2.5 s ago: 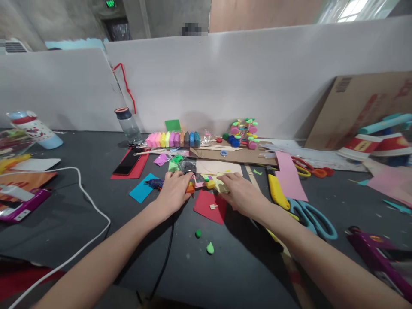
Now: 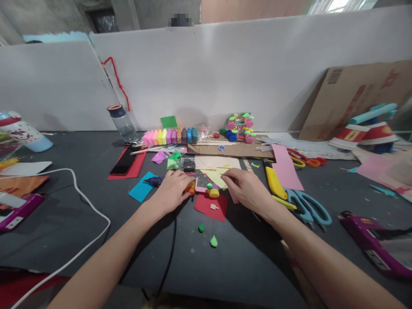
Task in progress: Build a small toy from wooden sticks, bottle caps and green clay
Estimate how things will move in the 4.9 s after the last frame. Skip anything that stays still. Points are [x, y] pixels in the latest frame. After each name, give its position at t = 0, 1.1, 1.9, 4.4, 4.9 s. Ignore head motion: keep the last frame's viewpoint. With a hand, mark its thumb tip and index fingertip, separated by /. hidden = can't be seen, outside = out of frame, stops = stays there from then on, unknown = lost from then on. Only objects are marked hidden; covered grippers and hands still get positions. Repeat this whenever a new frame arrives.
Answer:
blue hot glue gun: [154, 181] [192, 157] [255, 175] hidden hidden
small wooden stick piece: [214, 207] hidden [215, 208] [193, 186] [193, 185]
right hand: [219, 180]/[221, 182] [197, 178]/[201, 176] [260, 193]/[262, 185] unknown

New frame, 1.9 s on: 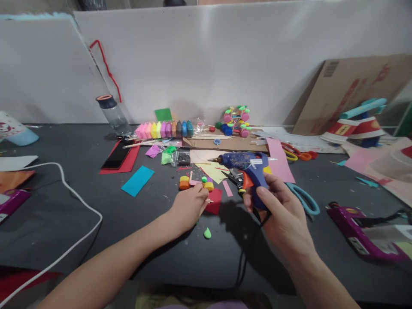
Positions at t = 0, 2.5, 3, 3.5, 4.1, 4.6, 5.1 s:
blue hot glue gun: [250, 167] hidden hidden [246, 168] [241, 168] [256, 170] [261, 171]
small wooden stick piece: [209, 201] [187, 178] [187, 177] [195, 186] [193, 187] [197, 189] [205, 205]
left hand: [207, 199]/[207, 201] [188, 181]/[190, 177] [187, 179]/[189, 177] [196, 188]/[196, 187] [195, 188]/[196, 189] [194, 190]/[199, 188] [205, 205]/[201, 209]

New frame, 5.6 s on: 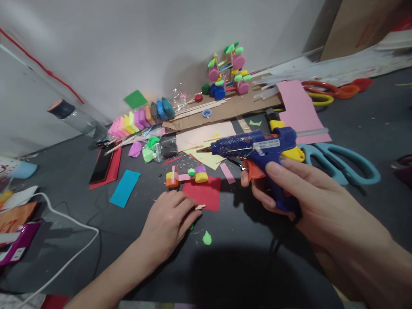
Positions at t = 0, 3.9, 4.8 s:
pink toy bike with bottle cap wheels: [185, 177] [171, 178] [171, 178]
left hand: [199, 211]/[197, 209] [178, 176]/[163, 157] [178, 176]/[163, 158]

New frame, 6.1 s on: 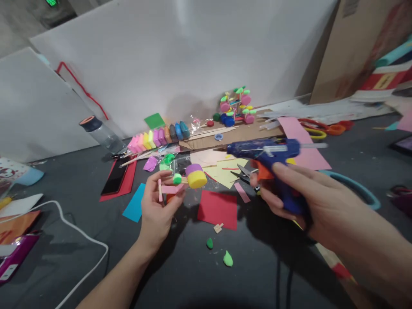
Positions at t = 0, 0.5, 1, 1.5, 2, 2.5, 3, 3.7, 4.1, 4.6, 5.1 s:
blue hot glue gun: [270, 157] [209, 179] stops
pink toy bike with bottle cap wheels: [178, 185] [166, 185] [176, 191] [177, 194] [192, 210] [197, 212] [198, 213] [196, 210] [201, 211] [209, 218] [213, 225]
small wooden stick piece: [218, 227] [218, 227] [219, 223] [220, 217] [222, 208] [219, 212] [217, 212] [220, 207] [220, 209] [228, 214] [231, 220]
left hand: [186, 189]/[172, 175] [176, 190]/[164, 183] [184, 194]/[175, 188] [187, 197]/[176, 190] [195, 204]/[193, 204] [200, 209]/[197, 203] [201, 210]/[196, 206] [201, 208]/[197, 203] [204, 212]/[202, 205] [210, 218]/[205, 217] [210, 231]/[209, 218]
right hand: [264, 160]/[261, 183] [218, 177]/[222, 183] [214, 228]/[217, 234] [210, 223]/[208, 229] [223, 200]/[233, 213] [224, 204]/[231, 213] [231, 203]/[229, 214] [227, 205]/[216, 202] [227, 208]/[223, 208] [227, 212]/[230, 214] [228, 215]/[237, 221]

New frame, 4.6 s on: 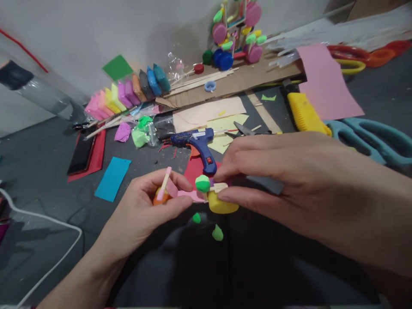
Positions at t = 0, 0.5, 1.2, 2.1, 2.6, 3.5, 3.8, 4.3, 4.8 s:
pink toy bike with bottle cap wheels: [193, 194] [200, 202] [199, 204] [197, 200] [195, 197] stops
small wooden stick piece: [219, 187] [222, 194] [222, 197] [223, 194] [221, 192] [221, 193] [221, 193] [219, 191] [218, 188]
left hand: [195, 194]/[188, 193] [196, 209]/[194, 193] [195, 210]/[191, 199] [197, 204]/[188, 194] [196, 202]/[186, 193] [200, 201]/[188, 194] stops
right hand: [218, 187]/[222, 188] [219, 190]/[231, 197] [221, 193]/[233, 204] [228, 193]/[246, 200] [230, 195]/[240, 200] [232, 198]/[243, 202] [230, 196]/[240, 204] [231, 195]/[235, 202] [226, 189]/[234, 200]

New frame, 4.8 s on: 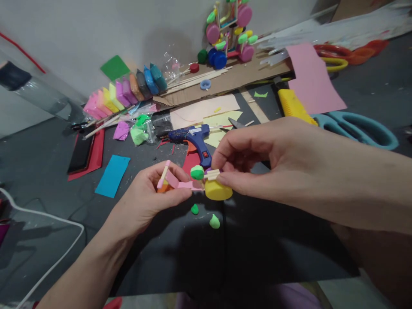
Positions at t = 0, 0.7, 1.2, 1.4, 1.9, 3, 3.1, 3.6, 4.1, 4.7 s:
pink toy bike with bottle cap wheels: [191, 185] [190, 183] [187, 179] [187, 178] [187, 178] [188, 180] [188, 180] [190, 180] [189, 177] [186, 176]
small wooden stick piece: [213, 174] [211, 171] [208, 167] [208, 167] [214, 171] [212, 172] [212, 171] [213, 172] [214, 169] [213, 168]
left hand: [195, 187]/[182, 185] [196, 187]/[186, 182] [194, 184]/[182, 178] [193, 181]/[181, 181] [194, 179]/[183, 179] [193, 181]/[184, 179] [193, 182]/[183, 179] [195, 182]/[184, 182] [193, 179]/[182, 178] [176, 177]/[177, 180]
right hand: [219, 175]/[227, 184] [221, 170]/[230, 182] [215, 162]/[217, 170] [213, 164]/[214, 173] [215, 168]/[217, 174] [219, 170]/[217, 177] [217, 168]/[217, 176] [218, 166]/[223, 177] [217, 167]/[223, 169] [219, 161]/[223, 168]

